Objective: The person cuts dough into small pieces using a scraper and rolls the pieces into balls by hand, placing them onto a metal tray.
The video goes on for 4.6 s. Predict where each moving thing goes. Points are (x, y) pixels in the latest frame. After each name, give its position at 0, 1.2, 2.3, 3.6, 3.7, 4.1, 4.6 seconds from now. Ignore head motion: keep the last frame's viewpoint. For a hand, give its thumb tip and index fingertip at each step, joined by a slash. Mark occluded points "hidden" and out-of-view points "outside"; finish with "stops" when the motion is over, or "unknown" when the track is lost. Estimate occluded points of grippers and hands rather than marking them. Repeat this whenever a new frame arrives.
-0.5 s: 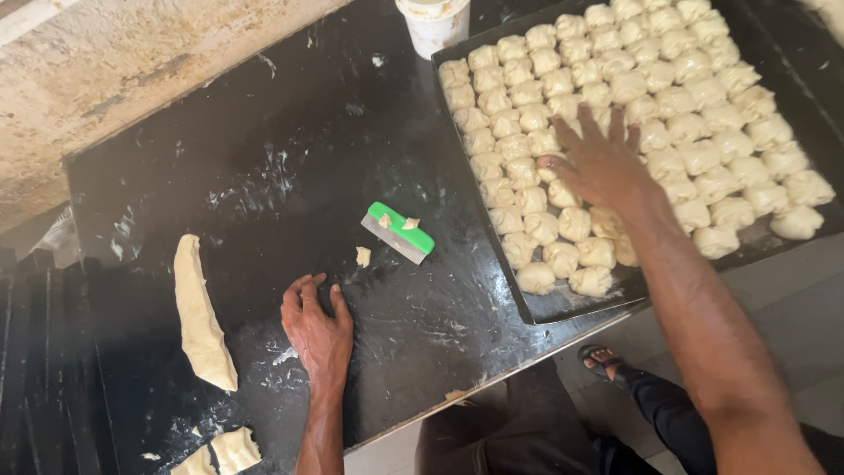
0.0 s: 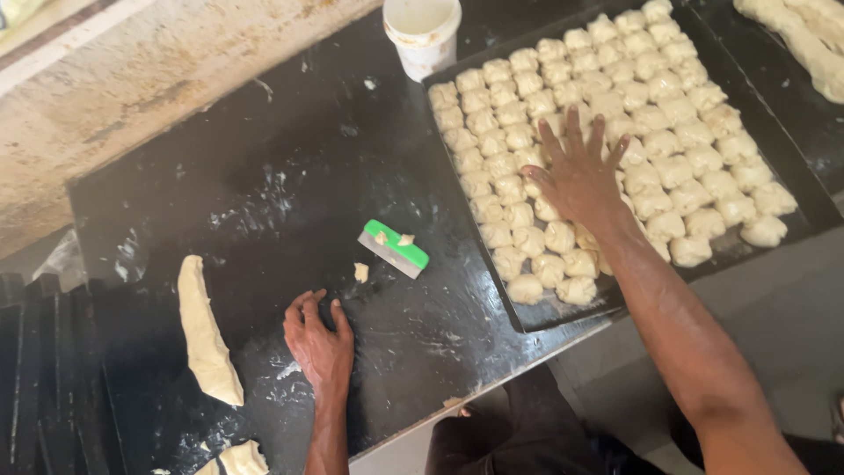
left hand: (334, 303)/(319, 292) (341, 303)/(329, 293) (346, 297)/(333, 285) (368, 389)/(361, 380) (382, 390)/(375, 381) (429, 347)/(424, 334) (501, 278)/(481, 259)
right hand: (527, 166)/(544, 117) (502, 107)/(500, 63) (651, 235)/(677, 218) (628, 110)/(624, 64) (647, 112)/(649, 63) (662, 209)/(674, 147) (652, 262)/(647, 264)

